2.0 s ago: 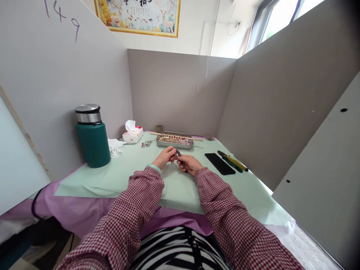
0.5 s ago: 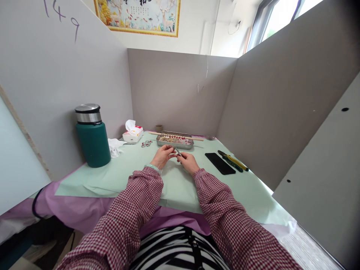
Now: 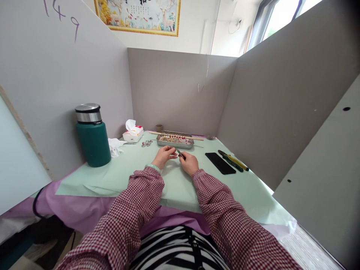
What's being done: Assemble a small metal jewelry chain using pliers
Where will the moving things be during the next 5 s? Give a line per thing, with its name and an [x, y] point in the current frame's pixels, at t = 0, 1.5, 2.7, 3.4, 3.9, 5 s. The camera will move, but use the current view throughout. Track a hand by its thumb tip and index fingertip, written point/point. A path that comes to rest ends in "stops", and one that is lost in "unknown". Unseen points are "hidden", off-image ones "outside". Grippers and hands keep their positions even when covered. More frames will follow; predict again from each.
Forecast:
right hand: [178, 156]/[180, 157] [175, 154]/[173, 158] [175, 154]/[172, 159] [175, 156]/[173, 159] [175, 156]/[174, 159] [176, 157]/[177, 160]

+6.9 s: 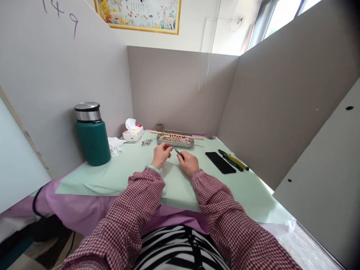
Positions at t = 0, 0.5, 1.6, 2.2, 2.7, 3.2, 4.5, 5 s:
small black-handled pliers: [179, 154] [179, 154] [178, 154] [179, 155] [177, 158] [174, 160] [178, 159] [179, 159]
small metal jewelry chain piece: [173, 148] [173, 148] [173, 149] [175, 150] [173, 149] [173, 148] [165, 146] [174, 151]
left hand: [173, 148]/[172, 148] [172, 149]/[173, 149] [174, 151]/[174, 151] [175, 151]/[176, 151] [174, 148]/[175, 149] [173, 148]/[174, 149] [166, 142]/[166, 142] [174, 148]/[176, 149]
right hand: [178, 155]/[178, 157] [178, 156]/[179, 157] [177, 158]/[180, 158] [177, 159]/[181, 159] [174, 162]/[177, 161] [171, 163]/[173, 161] [176, 161]/[179, 159] [179, 157]/[181, 156]

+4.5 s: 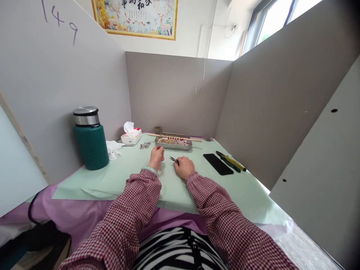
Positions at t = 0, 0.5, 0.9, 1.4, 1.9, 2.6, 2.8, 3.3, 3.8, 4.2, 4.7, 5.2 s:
small metal jewelry chain piece: [163, 149] [172, 154] [175, 154] stops
left hand: [164, 145]/[164, 145] [173, 151]/[175, 151] [174, 151]/[177, 153] [174, 151]/[177, 156] [176, 153]/[179, 155] [176, 156]/[178, 157] [177, 156]/[178, 156] [178, 156]/[179, 155] [179, 156]/[180, 156] [180, 155]/[180, 159] [179, 154]/[177, 158] [175, 153]/[177, 156]
right hand: [175, 163]/[178, 162] [177, 160]/[179, 159] [174, 155]/[175, 155] [176, 154]/[176, 155] [176, 154]/[177, 156] [177, 154]/[178, 156] [176, 154]/[177, 155] [176, 154]/[175, 154] [178, 153]/[176, 154] [178, 153]/[176, 154] [179, 152]/[177, 155] [177, 163]/[181, 163]

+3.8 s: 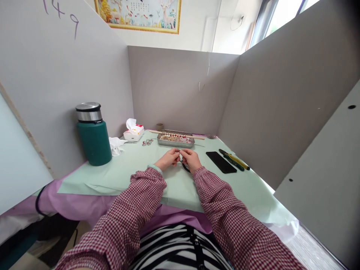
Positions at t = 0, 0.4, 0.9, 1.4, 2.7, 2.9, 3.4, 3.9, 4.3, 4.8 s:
small black-handled pliers: [183, 163] [183, 163] [183, 163] [183, 160] [182, 153] stops
left hand: [182, 153]/[183, 153] [182, 153]/[183, 156] [182, 151]/[180, 156] [178, 150]/[180, 153] [175, 151]/[176, 151] [175, 150]/[176, 150] [175, 149]/[174, 150] [173, 150]/[174, 149] [174, 150]/[176, 149] [175, 148]/[176, 151]
right hand: [180, 150]/[179, 151] [181, 150]/[179, 151] [181, 150]/[180, 152] [179, 161]/[183, 160] [180, 153]/[181, 155] stops

